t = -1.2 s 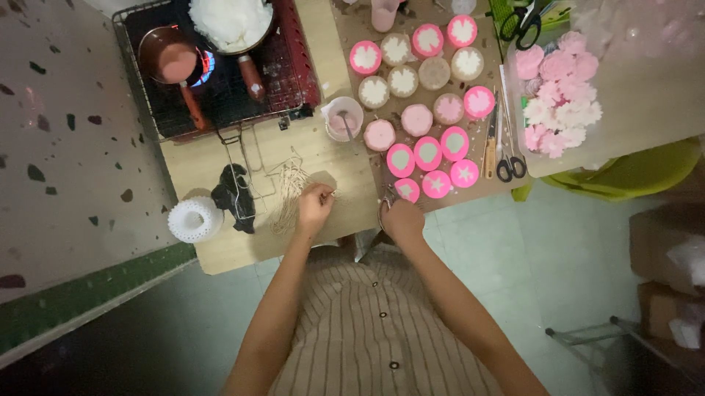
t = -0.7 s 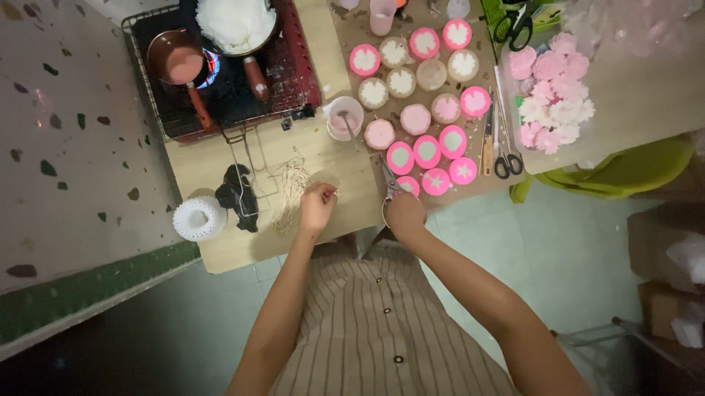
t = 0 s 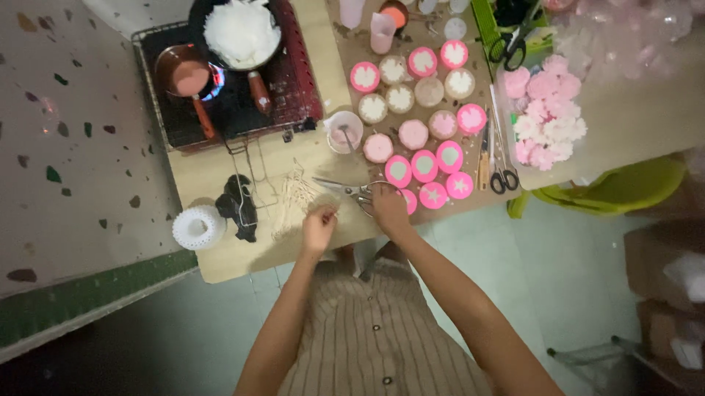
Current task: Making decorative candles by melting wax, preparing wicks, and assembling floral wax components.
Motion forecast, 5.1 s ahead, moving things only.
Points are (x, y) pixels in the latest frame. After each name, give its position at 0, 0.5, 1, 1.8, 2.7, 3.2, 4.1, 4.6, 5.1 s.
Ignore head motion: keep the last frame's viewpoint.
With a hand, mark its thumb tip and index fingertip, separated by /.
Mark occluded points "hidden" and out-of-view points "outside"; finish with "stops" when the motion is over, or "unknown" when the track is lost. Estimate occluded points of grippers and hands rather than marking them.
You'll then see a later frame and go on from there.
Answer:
large silver scissors: (355, 191) (355, 175) (357, 175) (369, 231) (365, 237) (366, 241) (375, 241) (347, 221) (360, 218)
short candle wick: (334, 215) (329, 226) (321, 220) (326, 205) (344, 209) (350, 211) (324, 212) (314, 209) (316, 197)
left hand: (334, 215)/(334, 211) (328, 228)/(328, 223) (321, 224)/(322, 217) (325, 207)/(323, 197) (344, 211)/(343, 206) (351, 215)/(350, 210) (325, 214)/(325, 210) (320, 218)/(317, 211) (317, 201)/(317, 196)
right hand: (370, 202)/(377, 187) (375, 178)/(374, 171) (382, 181)/(381, 175) (369, 239)/(378, 232) (365, 251)/(375, 251) (361, 249)/(374, 262) (377, 256)/(387, 261) (347, 236)/(360, 236) (367, 240)/(382, 235)

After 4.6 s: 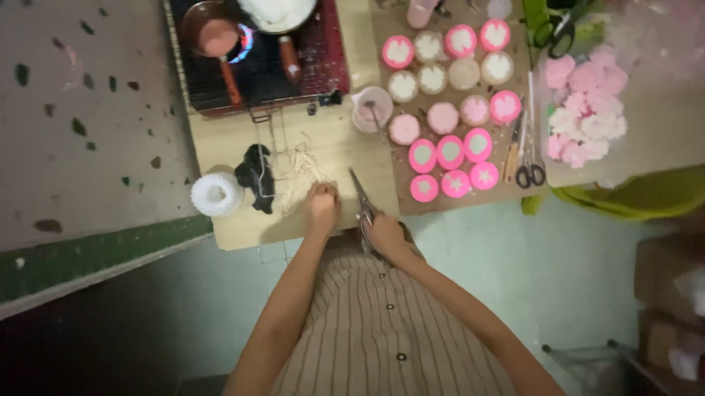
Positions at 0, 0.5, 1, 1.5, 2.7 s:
large silver scissors: (365, 205) (379, 203) (416, 230) (360, 199) (335, 184)
left hand: (336, 199)/(334, 192) (335, 181)/(335, 177) (353, 162)/(353, 158) (317, 157)/(318, 155) (226, 102)/(234, 109)
right hand: (362, 220)/(375, 221) (383, 226)/(399, 223) (411, 247)/(422, 248) (365, 220)/(376, 221) (289, 67)/(297, 70)

